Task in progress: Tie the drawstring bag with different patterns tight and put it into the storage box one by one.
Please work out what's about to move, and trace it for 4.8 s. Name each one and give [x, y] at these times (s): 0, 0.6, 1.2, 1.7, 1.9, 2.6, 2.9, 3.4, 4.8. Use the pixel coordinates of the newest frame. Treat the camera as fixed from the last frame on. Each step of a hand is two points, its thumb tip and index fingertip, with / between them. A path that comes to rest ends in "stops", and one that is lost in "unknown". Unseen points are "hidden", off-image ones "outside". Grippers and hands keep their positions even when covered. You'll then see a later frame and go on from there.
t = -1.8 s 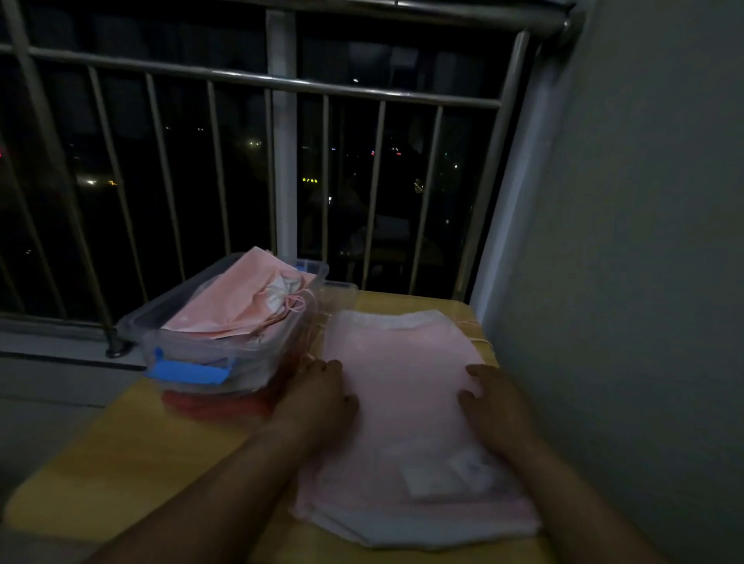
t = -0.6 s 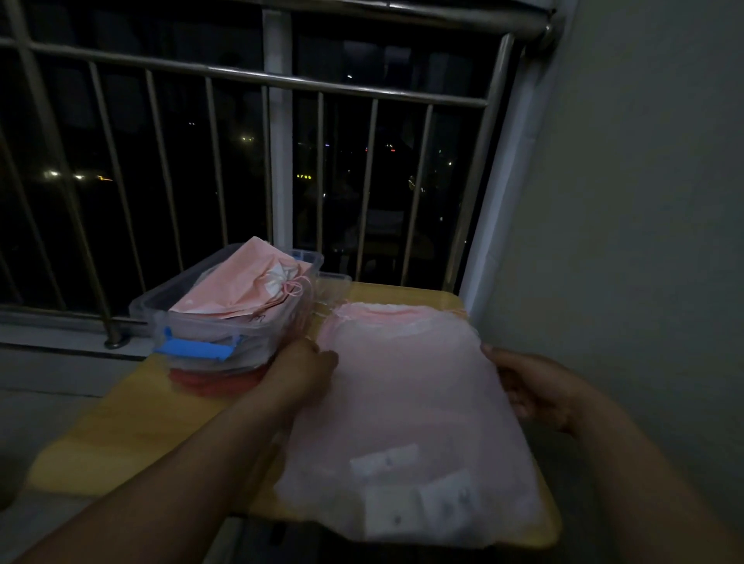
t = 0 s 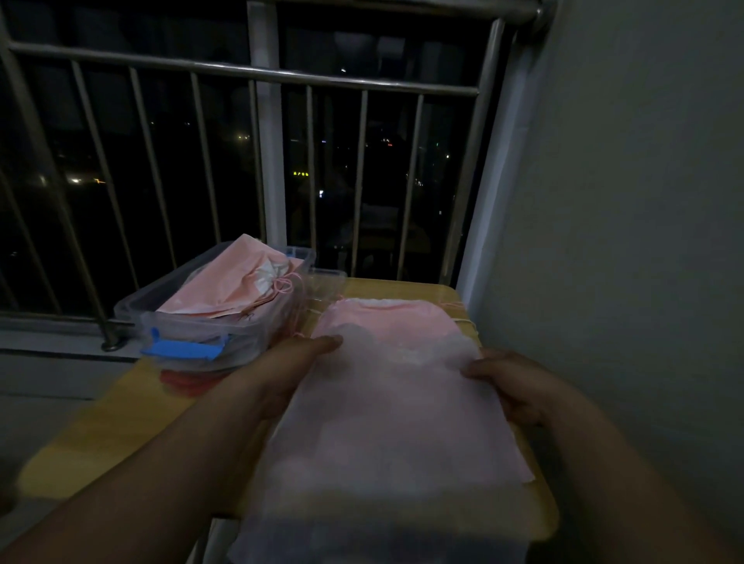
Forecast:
translucent white drawstring bag with small packets: [393, 448] [394, 460] [403, 454] [384, 487] [349, 528] outside outside outside [343, 515]
left hand: [341, 349]/[343, 359] [338, 327]/[351, 338] [328, 321]/[334, 336] [271, 299]/[273, 326] [203, 329]/[188, 347] [211, 329]/[235, 360] [354, 266]/[378, 303] [338, 261]/[345, 274] [373, 364]/[380, 378]
right hand: [463, 376]/[453, 377] [453, 350]/[438, 356] [480, 333]/[487, 347] [500, 327]/[518, 343] [500, 353]/[520, 369] [502, 341]/[513, 356] [372, 255]/[356, 270] [354, 402]/[335, 408] [379, 355]/[372, 380]

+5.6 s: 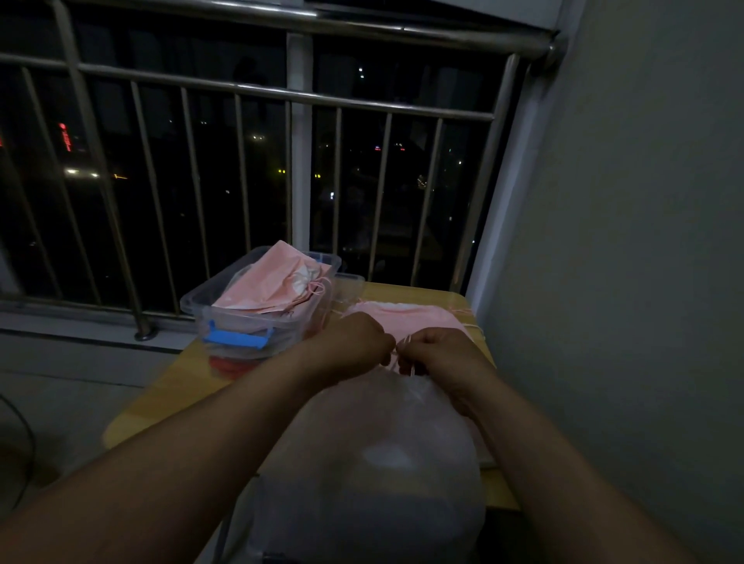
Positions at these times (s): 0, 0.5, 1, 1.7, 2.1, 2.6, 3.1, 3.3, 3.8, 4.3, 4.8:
translucent white drawstring bag with small packets: [372, 467] [377, 472] [383, 472] [381, 477] [376, 470] [400, 447] [422, 386] [420, 385] [425, 401] [418, 403] [422, 391]
left hand: [384, 343]/[388, 351] [400, 359]/[396, 363] [396, 363]/[398, 372] [388, 365]/[392, 375] [376, 345]/[376, 358] [363, 306]/[362, 318] [383, 282]/[396, 308] [387, 289]/[395, 309] [369, 359]/[372, 358] [353, 376]/[365, 365] [359, 357]/[363, 353]
right hand: [401, 343]/[397, 362] [402, 348]/[399, 351] [393, 348]/[392, 349] [389, 349]/[386, 353] [410, 338]/[407, 342] [429, 329]/[432, 335] [461, 314]/[460, 324] [462, 313]/[464, 320] [476, 360]/[471, 364] [475, 390]/[464, 386] [478, 351]/[471, 361]

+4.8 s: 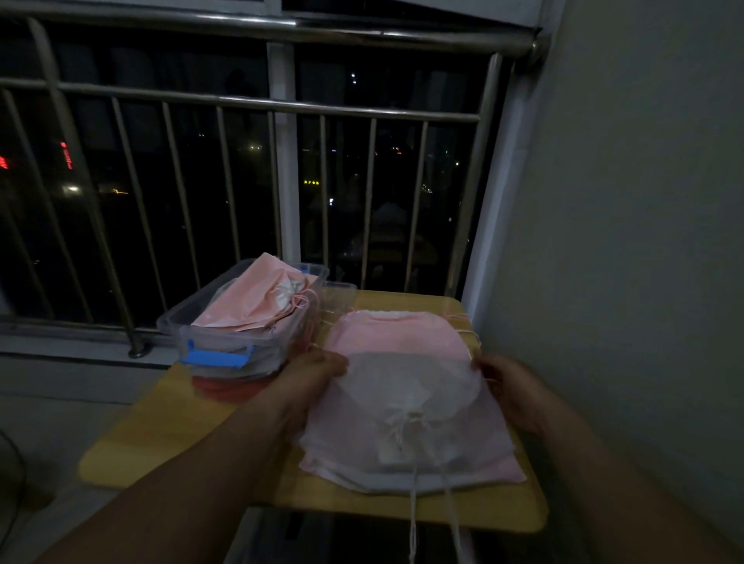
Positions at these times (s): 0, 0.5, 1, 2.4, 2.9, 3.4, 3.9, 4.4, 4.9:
translucent white drawstring bag with small packets: [409, 407] [404, 376] [262, 241] [271, 284] [251, 290] [237, 289] stops
pink drawstring bag: [401, 340] [401, 340] [401, 340] [401, 340] [401, 340] [401, 340] [397, 387] [406, 386] [412, 375]
left hand: [346, 372]/[350, 367] [361, 370]/[352, 352] [240, 245]/[241, 225] [266, 331]/[282, 307] [269, 323]/[277, 292] [258, 265]/[257, 280] [354, 331]/[353, 319] [342, 344]/[338, 336] [367, 282]/[361, 304]
right hand: [470, 360]/[463, 370] [468, 360]/[462, 355] [390, 250]/[371, 284] [310, 323]/[308, 334] [267, 234]/[265, 251] [330, 265]/[325, 274] [440, 332]/[438, 340] [462, 341]/[460, 349] [479, 286]/[457, 301]

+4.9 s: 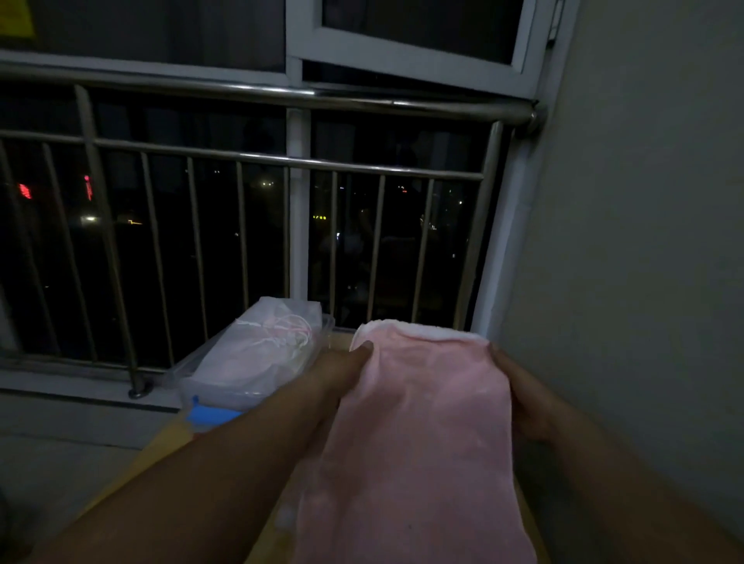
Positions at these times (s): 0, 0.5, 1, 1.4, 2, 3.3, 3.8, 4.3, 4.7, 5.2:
pink drawstring bag: [418, 448] [415, 447] [381, 496] [368, 521] outside outside [363, 559] [360, 542] [361, 550] [375, 544]
left hand: [374, 339]/[367, 359] [340, 314]/[342, 325] [296, 334]/[321, 341] [267, 346]/[274, 369] [334, 406]/[329, 423] [358, 303]/[373, 330] [387, 320]/[405, 327] [383, 412]/[371, 428] [389, 412]/[381, 442] [387, 422]/[380, 433]
right hand: [486, 346]/[464, 359] [487, 311]/[462, 338] [470, 360]/[458, 367] [499, 398]/[517, 398] [486, 389]/[487, 423] [397, 437]/[373, 447] [377, 448]/[355, 475] [388, 418]/[387, 434] [382, 408]/[382, 419] [382, 406]/[382, 408]

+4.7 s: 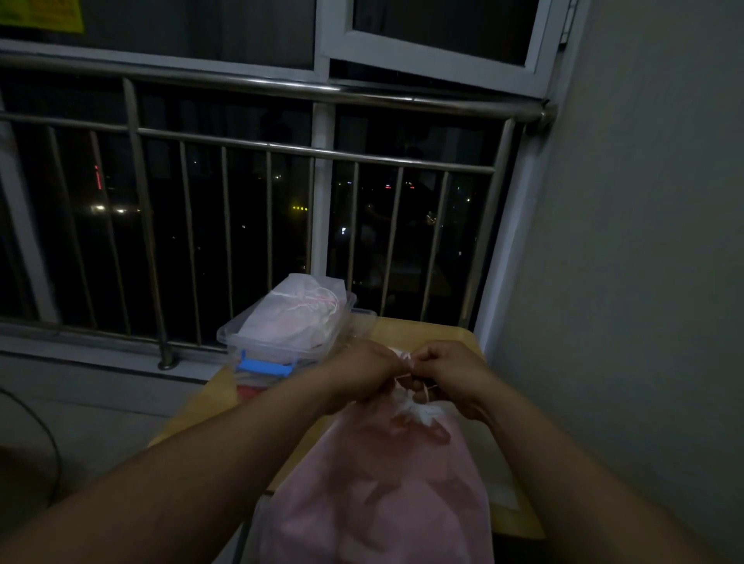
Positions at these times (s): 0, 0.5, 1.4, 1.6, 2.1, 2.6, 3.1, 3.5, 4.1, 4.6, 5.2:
pink drawstring bag: [381, 486] [393, 482] [411, 474] [412, 477] [402, 455] [446, 437] [430, 424] [434, 407] [437, 423] [430, 411] [342, 286]
left hand: [412, 363]/[406, 385] [409, 374]/[402, 383] [381, 358]/[376, 374] [372, 362]/[366, 375] [376, 314]/[379, 327] [377, 343]/[372, 347] [371, 366]/[374, 362] [370, 371]/[378, 357] [371, 377]/[378, 384] [376, 392]/[378, 376] [292, 283]/[286, 270]
right hand: [404, 361]/[405, 370] [405, 359]/[405, 361] [429, 353]/[423, 358] [428, 362]/[426, 363] [451, 401]/[445, 404] [494, 364]/[487, 363] [483, 358]/[478, 362] [487, 401]/[479, 389] [500, 376]/[481, 393] [485, 381]/[480, 380] [401, 253]/[407, 249]

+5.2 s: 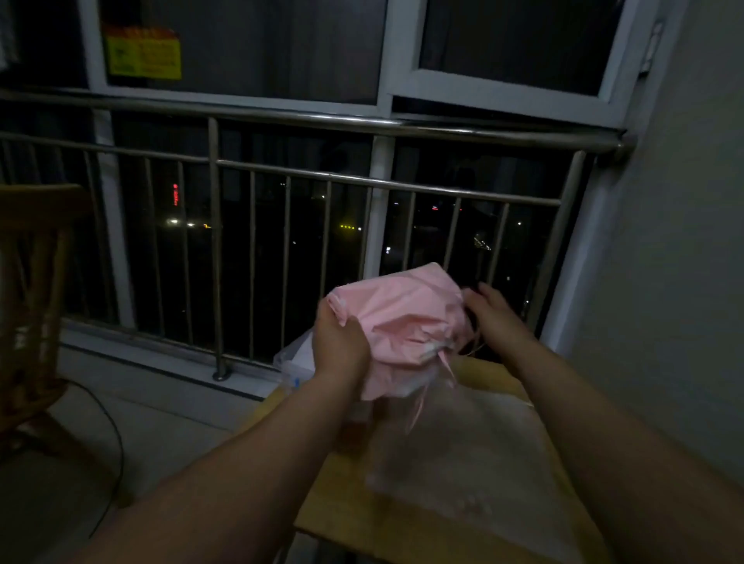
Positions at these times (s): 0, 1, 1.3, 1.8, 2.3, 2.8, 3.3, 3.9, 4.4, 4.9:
pink drawstring bag: [401, 326] [344, 341] [349, 338] stops
translucent white drawstring bag with small beads: [471, 465] [471, 465] [471, 465] [471, 465] [470, 462] [471, 446] [474, 463] [482, 507] [490, 506] [500, 505]
left hand: [350, 317]/[344, 303] [351, 390]/[347, 365] [353, 392]/[345, 370] [414, 335]/[402, 311] [443, 395]/[437, 373] [422, 397]/[410, 384] [430, 402]/[427, 403] [432, 398]/[433, 400] [431, 369]/[438, 384] [444, 403]/[423, 372]
right hand: [461, 292]/[466, 287] [349, 371]/[342, 357] [345, 367]/[343, 353] [433, 337]/[440, 331] [492, 393]/[499, 390] [523, 423]/[529, 410] [528, 429]/[521, 434] [547, 415]/[534, 426] [572, 411]/[554, 416] [576, 410]/[557, 417]

